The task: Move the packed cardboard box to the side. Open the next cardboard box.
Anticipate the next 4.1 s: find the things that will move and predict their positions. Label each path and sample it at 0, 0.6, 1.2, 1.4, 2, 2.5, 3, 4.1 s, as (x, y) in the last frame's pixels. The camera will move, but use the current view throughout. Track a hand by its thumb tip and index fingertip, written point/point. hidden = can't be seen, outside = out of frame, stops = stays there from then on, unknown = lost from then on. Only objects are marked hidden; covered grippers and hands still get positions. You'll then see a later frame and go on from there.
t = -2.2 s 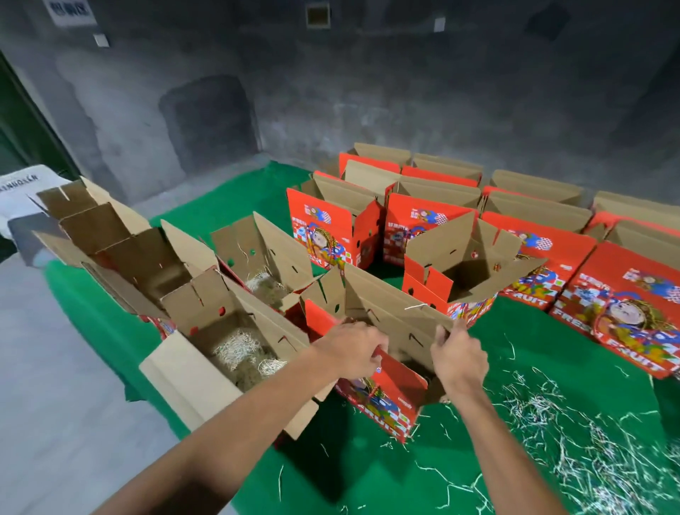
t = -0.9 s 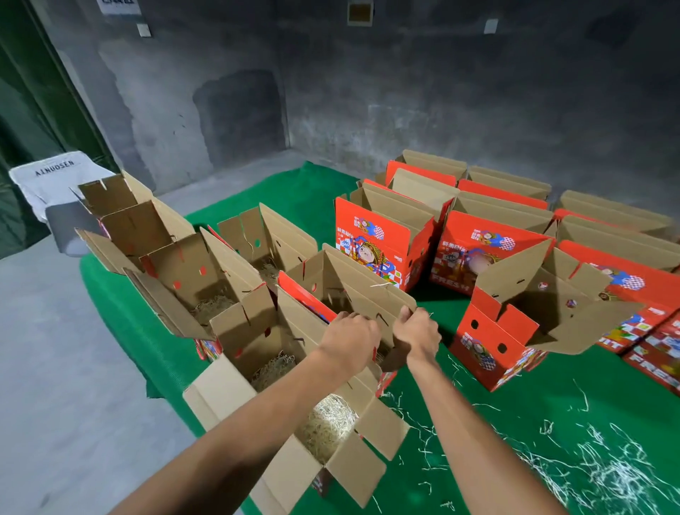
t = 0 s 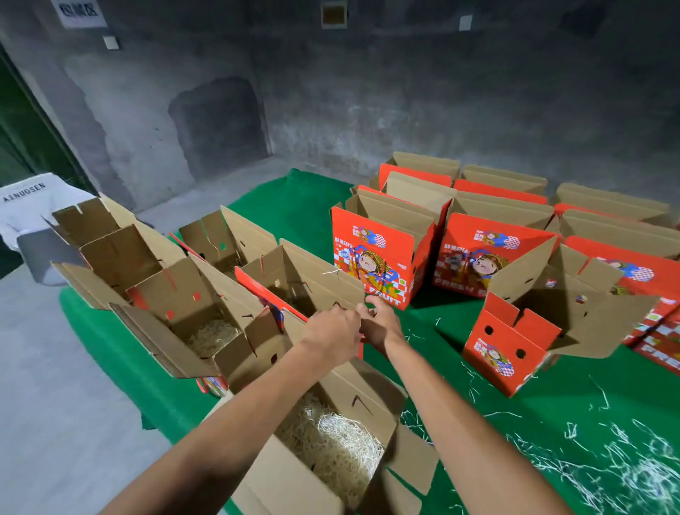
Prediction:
red cardboard fruit box: (303, 291) (346, 339) stops
red cardboard fruit box: (547, 319) (535, 316) (552, 328) (605, 376) outside outside outside outside
left hand: (357, 327)/(353, 324) (529, 329)/(541, 294) (632, 376)/(621, 357) (653, 403)/(644, 387) outside outside outside outside
right hand: (358, 305)/(363, 301) (553, 323)/(550, 292) outside outside outside outside outside unknown

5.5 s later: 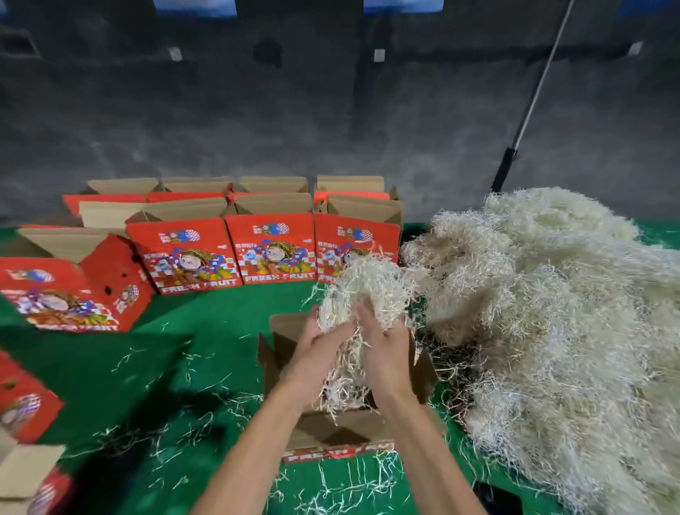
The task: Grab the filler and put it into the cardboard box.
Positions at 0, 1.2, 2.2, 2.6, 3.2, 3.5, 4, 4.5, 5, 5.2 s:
clump of shredded paper filler: (359, 319) (328, 335) (328, 375) (321, 351) (329, 346) (334, 365) (314, 342) (324, 369) (323, 371) (317, 365)
left hand: (358, 317)/(325, 300) (263, 315)/(263, 343) (261, 354)/(254, 360) (251, 319)/(274, 341) (302, 347)/(317, 342) (296, 360)/(308, 344) (308, 358)/(307, 345) (288, 342)/(284, 344) (253, 344)/(251, 353) (232, 335)/(238, 343)
right hand: (355, 305)/(368, 303) (388, 298)/(383, 330) (397, 347)/(409, 376) (380, 322)/(372, 333) (361, 333)/(354, 346) (354, 338)/(389, 332) (342, 339)/(334, 341) (385, 335)/(379, 343) (403, 333)/(396, 345) (412, 328)/(400, 357)

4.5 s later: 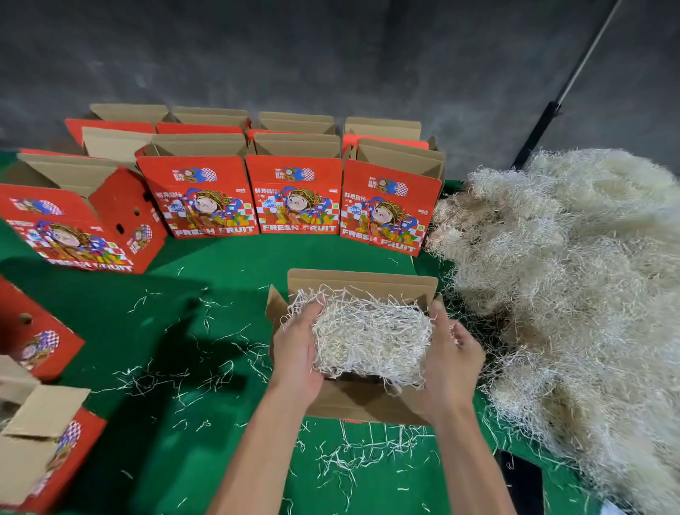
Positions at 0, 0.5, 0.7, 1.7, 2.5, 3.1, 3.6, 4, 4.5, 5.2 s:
clump of shredded paper filler: (367, 337) (365, 338) (362, 333) (388, 326) (383, 341) (377, 326) (376, 321) (369, 329) (362, 310) (366, 327)
left hand: (327, 304)/(320, 305) (287, 302)/(282, 311) (267, 292)/(271, 300) (307, 294)/(311, 292) (346, 285)/(339, 296) (332, 270)/(325, 283) (313, 267)/(336, 281) (332, 277)/(324, 296) (346, 286)/(337, 288) (322, 300)/(326, 309)
right hand: (441, 306)/(431, 314) (462, 306)/(451, 318) (475, 302)/(457, 332) (488, 294)/(465, 293) (444, 296)/(431, 297) (434, 295)/(419, 311) (461, 293)/(440, 285) (421, 300)/(411, 310) (384, 317)/(378, 295) (408, 303)/(398, 321)

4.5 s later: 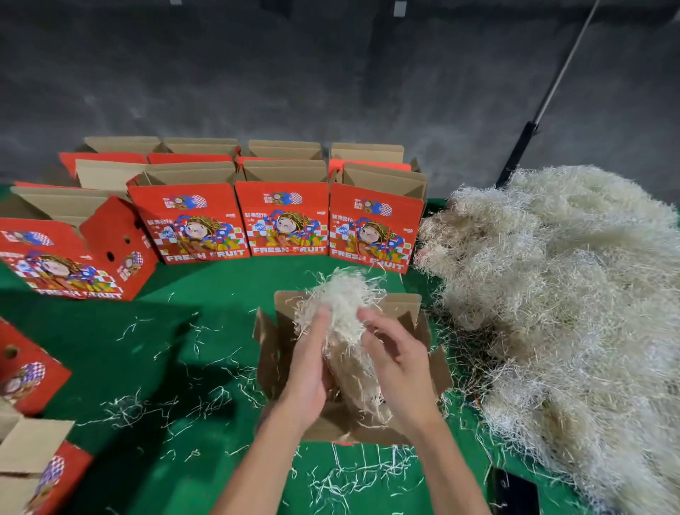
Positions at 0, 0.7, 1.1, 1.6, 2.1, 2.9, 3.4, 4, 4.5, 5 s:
clump of shredded paper filler: (345, 329) (351, 346) (357, 350) (357, 342) (354, 340) (350, 352) (358, 342) (347, 350) (343, 346) (359, 329)
left hand: (329, 306)/(323, 308) (308, 321)/(312, 329) (340, 318)/(310, 326) (300, 290)/(296, 307) (339, 312)/(322, 317) (320, 301)/(317, 327) (337, 293)/(344, 315) (262, 290)/(266, 315) (344, 313)/(303, 313) (356, 311)/(338, 308)
right hand: (366, 336)/(359, 313) (391, 320)/(382, 338) (391, 310)/(385, 348) (441, 291)/(406, 309) (391, 310)/(391, 310) (387, 299)/(382, 337) (389, 302)/(373, 331) (428, 297)/(420, 323) (385, 312)/(375, 304) (368, 319)/(371, 326)

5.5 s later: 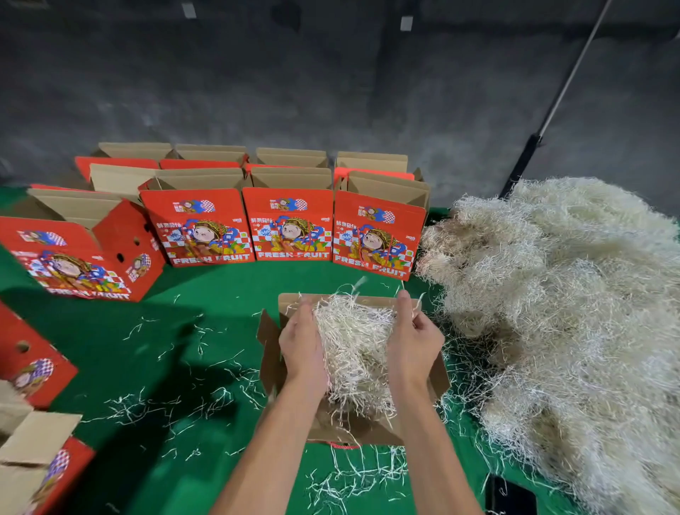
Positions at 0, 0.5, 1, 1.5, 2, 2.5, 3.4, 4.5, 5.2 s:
clump of shredded paper filler: (355, 350) (352, 344) (354, 346) (351, 355) (357, 358) (340, 354) (344, 340) (348, 368) (343, 385)
left hand: (313, 298)/(318, 310) (309, 303)/(319, 316) (298, 289)/(298, 306) (332, 305)/(328, 323) (350, 310)/(358, 331) (319, 303)/(327, 304) (317, 309)/(310, 328) (311, 320)/(306, 338) (329, 349)/(299, 350)
right hand: (403, 293)/(393, 324) (386, 296)/(369, 312) (416, 292)/(399, 303) (357, 319)/(366, 350) (362, 326)/(363, 347) (342, 323)/(351, 315) (353, 321)/(358, 329) (384, 329)/(388, 350) (368, 364)/(381, 360)

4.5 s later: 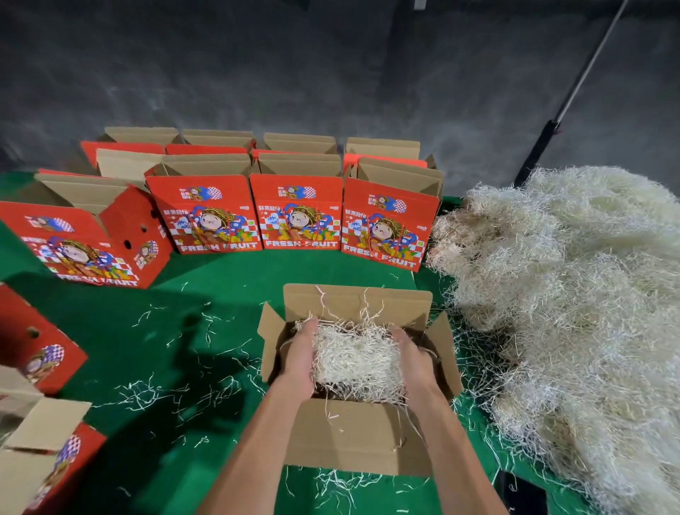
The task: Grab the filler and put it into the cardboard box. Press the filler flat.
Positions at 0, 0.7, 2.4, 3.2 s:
clump of shredded paper filler: (357, 361) (352, 378) (351, 386) (343, 380)
left hand: (320, 312)/(314, 330) (337, 342)/(306, 341) (306, 387)/(305, 362) (324, 386)/(325, 386)
right hand: (395, 323)/(397, 343) (377, 357)/(390, 353) (389, 377)/(390, 368) (356, 381)/(356, 385)

